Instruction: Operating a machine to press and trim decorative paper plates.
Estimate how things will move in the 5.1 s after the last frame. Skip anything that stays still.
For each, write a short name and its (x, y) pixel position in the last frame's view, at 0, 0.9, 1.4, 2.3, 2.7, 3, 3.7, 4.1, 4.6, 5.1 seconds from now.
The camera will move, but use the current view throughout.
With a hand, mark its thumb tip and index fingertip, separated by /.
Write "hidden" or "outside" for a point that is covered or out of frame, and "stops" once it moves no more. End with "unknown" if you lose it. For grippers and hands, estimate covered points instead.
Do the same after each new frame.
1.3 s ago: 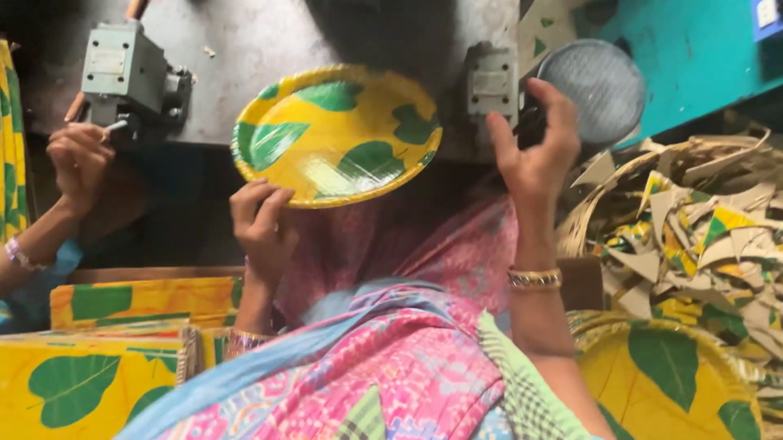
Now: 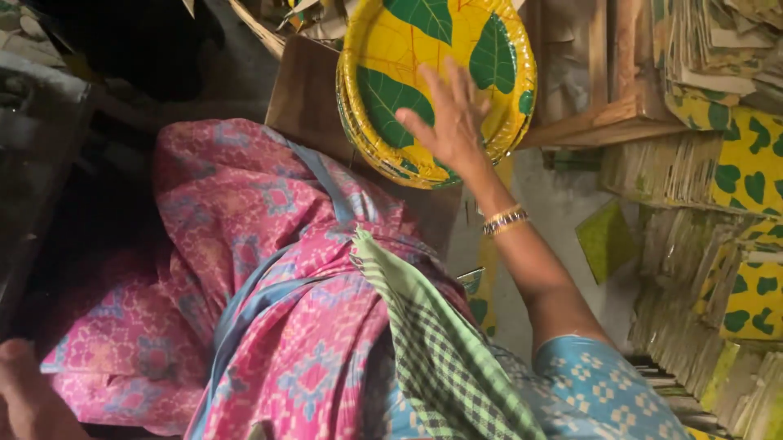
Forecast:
round yellow leaf-print paper plate: (438, 81) hidden hidden hidden hidden (321, 115) (321, 115) (321, 115) (321, 115) hidden
stack of yellow leaf-print sheets: outside outside outside outside outside outside outside outside (17, 285) (17, 285)
right hand: (396, 118)/(418, 73) (353, 204)/(332, 177) outside outside outside (7, 344)/(11, 327) (10, 228)/(3, 184) (49, 156)/(57, 137) outside unknown

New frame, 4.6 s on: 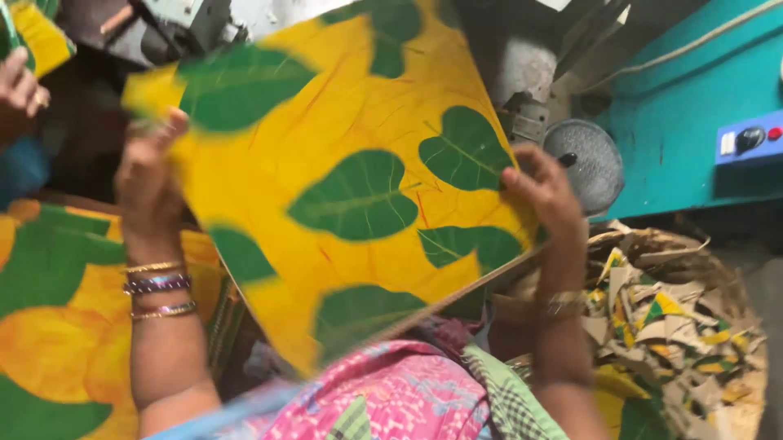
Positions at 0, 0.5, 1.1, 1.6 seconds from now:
single yellow leaf-print sheet: (343, 183) (371, 129) outside outside
left hand: (196, 123)/(197, 93) (292, 151)/(288, 134) (430, 23)/(422, 16) outside

